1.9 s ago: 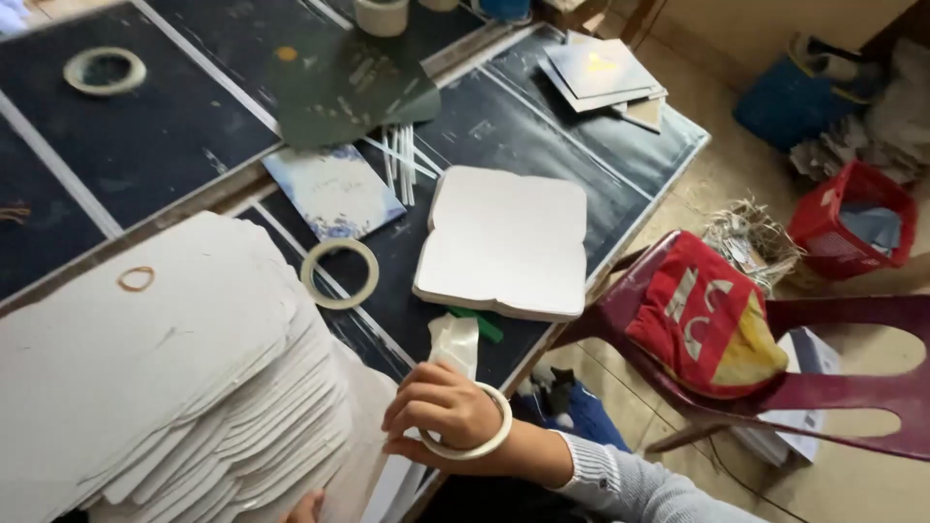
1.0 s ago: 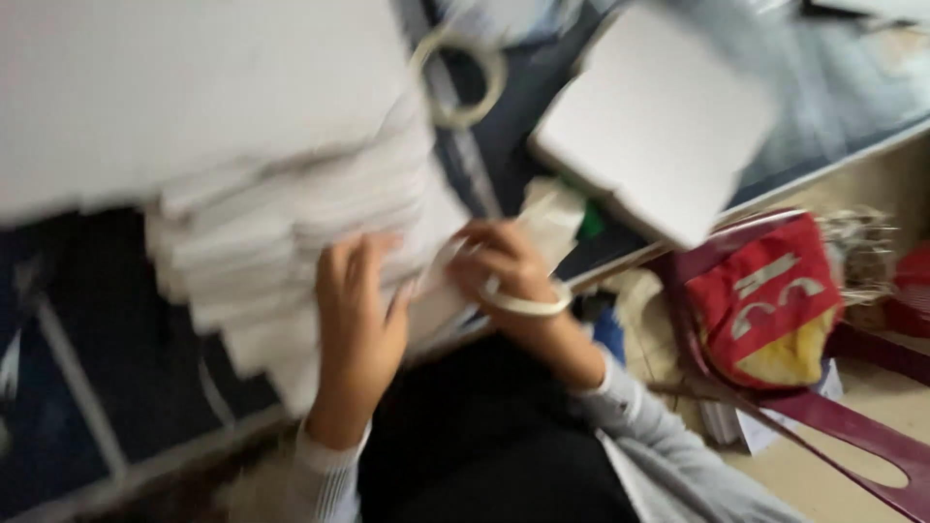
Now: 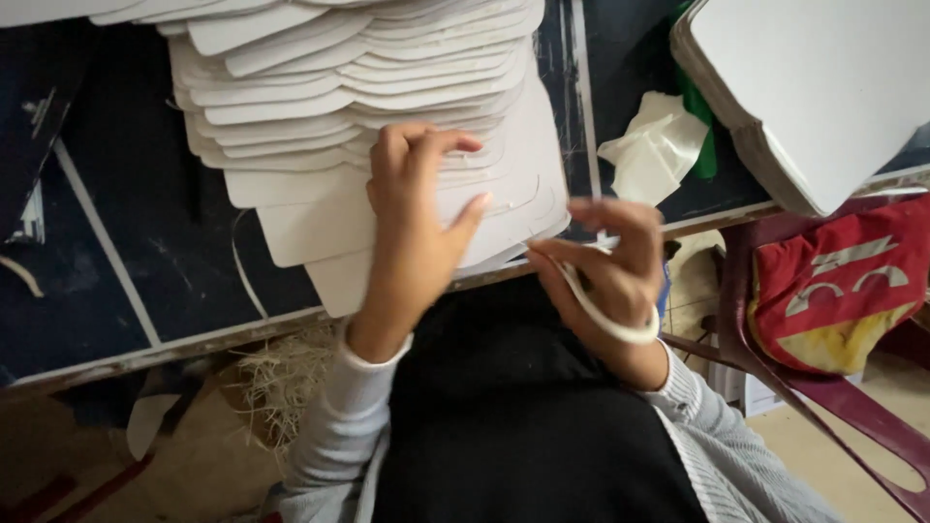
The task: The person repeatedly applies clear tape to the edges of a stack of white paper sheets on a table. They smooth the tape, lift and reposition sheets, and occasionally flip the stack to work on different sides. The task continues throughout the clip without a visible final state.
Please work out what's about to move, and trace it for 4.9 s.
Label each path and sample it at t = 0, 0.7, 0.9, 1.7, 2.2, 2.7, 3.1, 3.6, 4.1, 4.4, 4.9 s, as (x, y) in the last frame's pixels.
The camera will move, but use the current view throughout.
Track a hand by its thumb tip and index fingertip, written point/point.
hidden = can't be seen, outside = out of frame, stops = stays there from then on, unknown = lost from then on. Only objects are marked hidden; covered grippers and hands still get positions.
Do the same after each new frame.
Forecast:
thin white tape roll: (610, 293) (567, 295) (636, 260) (613, 250) (614, 244) (592, 282) (550, 297) (628, 251) (645, 263) (613, 241) (610, 261)
left hand: (488, 203)/(472, 154) (450, 256)/(393, 205) (448, 264)/(395, 211) (393, 158)/(402, 168) (502, 205)/(452, 137) (478, 198)/(452, 148) (443, 263)/(393, 212) (456, 265)/(399, 211) (423, 202)/(435, 201) (426, 222)/(426, 152) (509, 210)/(464, 158)
right hand: (536, 248)/(540, 242) (478, 259)/(483, 234) (545, 220)/(565, 219) (518, 197)/(541, 193) (533, 190)/(533, 190) (507, 245)/(512, 234) (460, 260)/(469, 260) (543, 215)/(560, 220) (552, 210)/(570, 212) (537, 195)/(543, 192) (526, 212)/(540, 215)

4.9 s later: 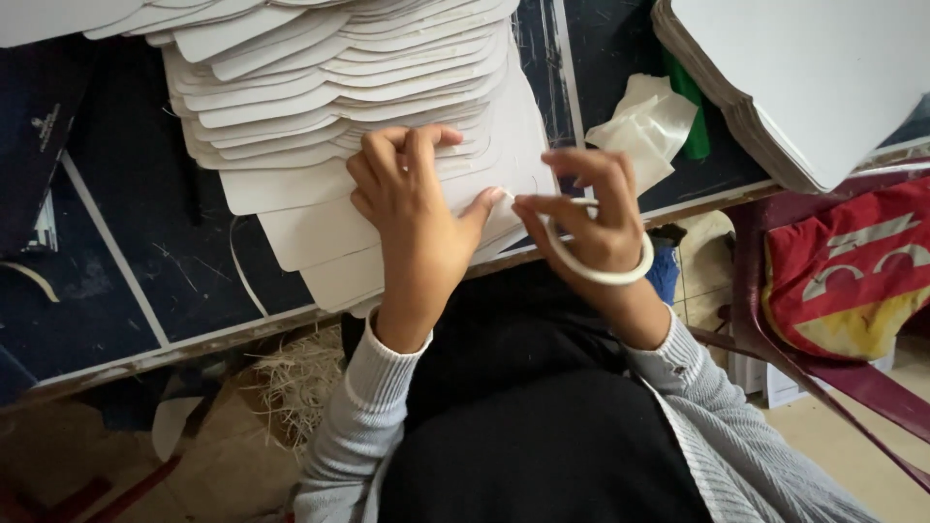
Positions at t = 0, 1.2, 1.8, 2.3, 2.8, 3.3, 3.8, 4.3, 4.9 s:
thin white tape roll: (600, 244) (612, 239) (600, 235) (596, 229) (573, 270) (520, 277) (604, 232) (627, 231) (623, 209)
fanned stack of white paper sheets: (343, 87) (343, 87) (337, 82) (343, 77) (342, 84) (342, 84) (342, 84) (345, 87) (336, 55)
left hand: (500, 199)/(450, 149) (460, 247)/(407, 193) (396, 155)/(395, 159) (489, 191)/(439, 134) (412, 190)/(388, 142) (419, 242)/(355, 188) (451, 229)/(377, 172) (412, 189)/(413, 150) (382, 107)/(386, 77)
right hand: (514, 199)/(528, 202) (526, 202)/(543, 207) (504, 186)/(526, 184) (516, 183)/(519, 184) (478, 232)/(481, 225) (422, 239)/(433, 236) (521, 198)/(539, 203) (525, 166)/(551, 178) (501, 134)/(532, 146)

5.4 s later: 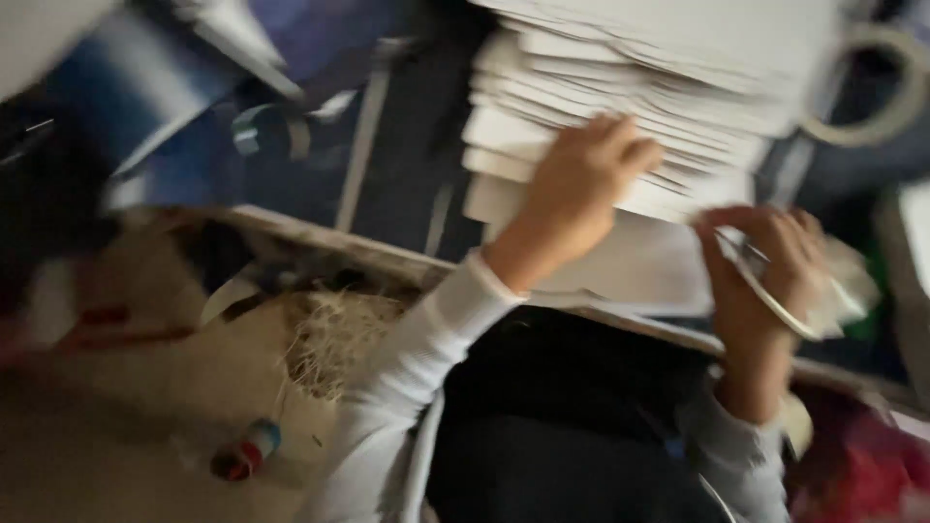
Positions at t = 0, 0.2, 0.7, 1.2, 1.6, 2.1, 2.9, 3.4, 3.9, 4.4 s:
thin white tape roll: (767, 288) (759, 291) (736, 303) (676, 308) (656, 307) (740, 310) (767, 296) (745, 318) (686, 349) (766, 361)
fanned stack of white paper sheets: (632, 90) (629, 102) (621, 99) (621, 99) (621, 99) (621, 99) (624, 96) (609, 116) stops
left hand: (598, 177)/(641, 167) (637, 216)/(667, 164) (656, 222)/(648, 163) (566, 224)/(567, 152) (581, 237)/(562, 168) (591, 242)/(577, 172) (671, 236)/(674, 173) (663, 234)/(659, 174) (589, 274)/(586, 213) (589, 286)/(584, 224)
right hand: (700, 218)/(710, 227) (704, 231)/(713, 227) (688, 231)/(691, 234) (608, 239)/(615, 240) (600, 234)/(604, 238) (680, 243)/(694, 255) (713, 228)/(719, 228) (694, 241)/(705, 251) (613, 284)/(624, 290) (700, 289)/(716, 299)

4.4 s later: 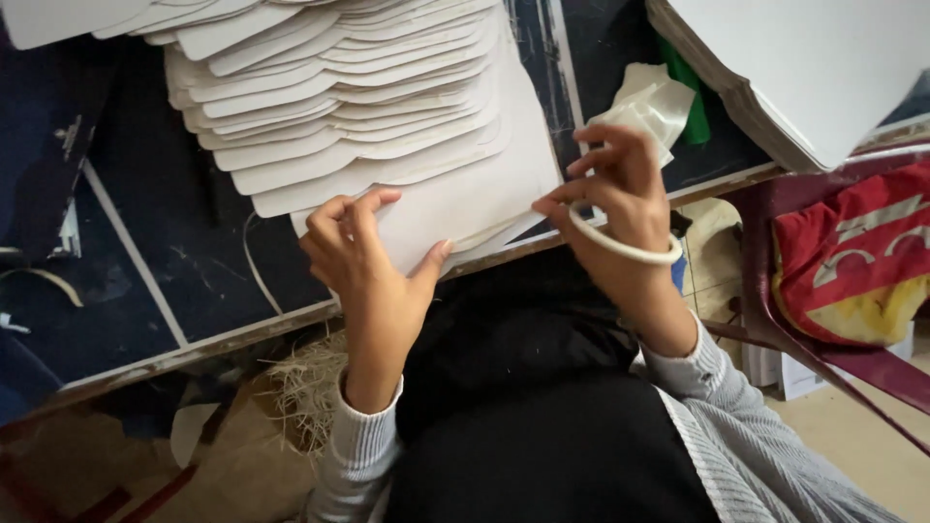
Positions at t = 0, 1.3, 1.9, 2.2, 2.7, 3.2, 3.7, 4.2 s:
thin white tape roll: (625, 234) (607, 208) (596, 250) (538, 261) (617, 226) (628, 228) (610, 211) (594, 199)
fanned stack of white paper sheets: (340, 87) (342, 61) (338, 72) (338, 72) (338, 72) (338, 72) (342, 65) (340, 64)
left hand: (446, 250)/(393, 200) (491, 185)/(449, 127) (477, 175)/(441, 126) (426, 243)/(381, 195) (438, 245)/(395, 193) (530, 215)/(499, 170) (405, 220)/(454, 160) (395, 163)/(412, 125)
right hand: (534, 198)/(554, 199) (525, 158)/(527, 151) (510, 207)/(517, 202) (446, 239)/(457, 238) (527, 190)/(548, 190) (531, 184)/(552, 183) (524, 177)/(538, 179) (502, 158)/(505, 153)

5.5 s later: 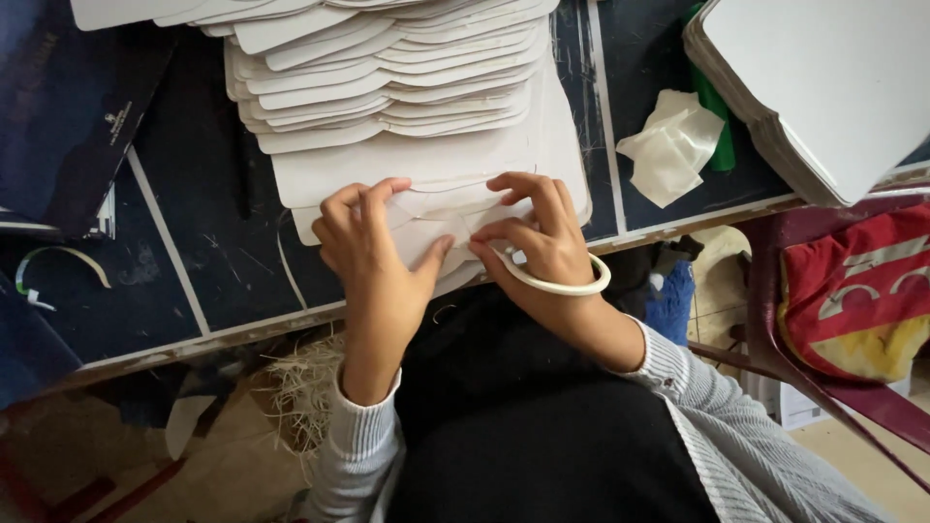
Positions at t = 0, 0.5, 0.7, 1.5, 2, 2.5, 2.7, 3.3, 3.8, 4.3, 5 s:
thin white tape roll: (554, 269) (644, 235) (632, 237) (629, 221) (626, 252) (561, 275) (554, 275) (636, 244) (678, 234) (640, 240) (569, 284)
left hand: (451, 247)/(403, 186) (460, 245)/(409, 187) (490, 235)/(451, 181) (519, 210)/(494, 149) (526, 199)/(488, 141) (454, 238)/(417, 177) (455, 248)/(415, 191) (499, 237)/(463, 179) (438, 93)/(486, 118) (526, 203)/(489, 157) (461, 253)/(428, 203)
right hand: (471, 236)/(479, 236) (558, 199)/(575, 202) (555, 198)/(573, 199) (549, 182)/(559, 182) (552, 204)/(555, 209) (475, 244)/(485, 246) (468, 239)/(479, 242) (554, 203)/(575, 207) (572, 166)/(609, 166) (558, 196)/(568, 196) (482, 254)/(490, 254)

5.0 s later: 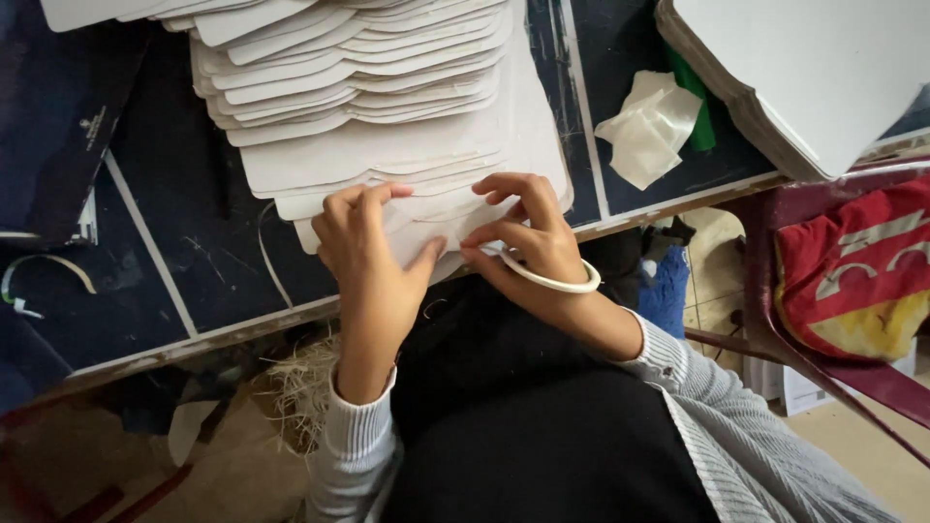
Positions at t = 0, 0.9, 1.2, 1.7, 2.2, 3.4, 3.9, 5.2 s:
thin white tape roll: (549, 270) (632, 231) (643, 221) (613, 211) (616, 256) (617, 228) (610, 221) (551, 267)
left hand: (443, 245)/(405, 196) (553, 214)/(506, 167) (426, 189)/(448, 173) (493, 193)/(467, 122) (505, 193)/(461, 128) (507, 224)/(471, 166) (404, 157)/(413, 147) (438, 236)/(389, 185)
right hand: (461, 244)/(469, 244) (548, 191)/(569, 192) (541, 178)/(565, 179) (535, 172)/(540, 168) (544, 219)/(549, 216) (542, 194)/(562, 198) (522, 182)/(528, 179) (452, 243)/(465, 240)

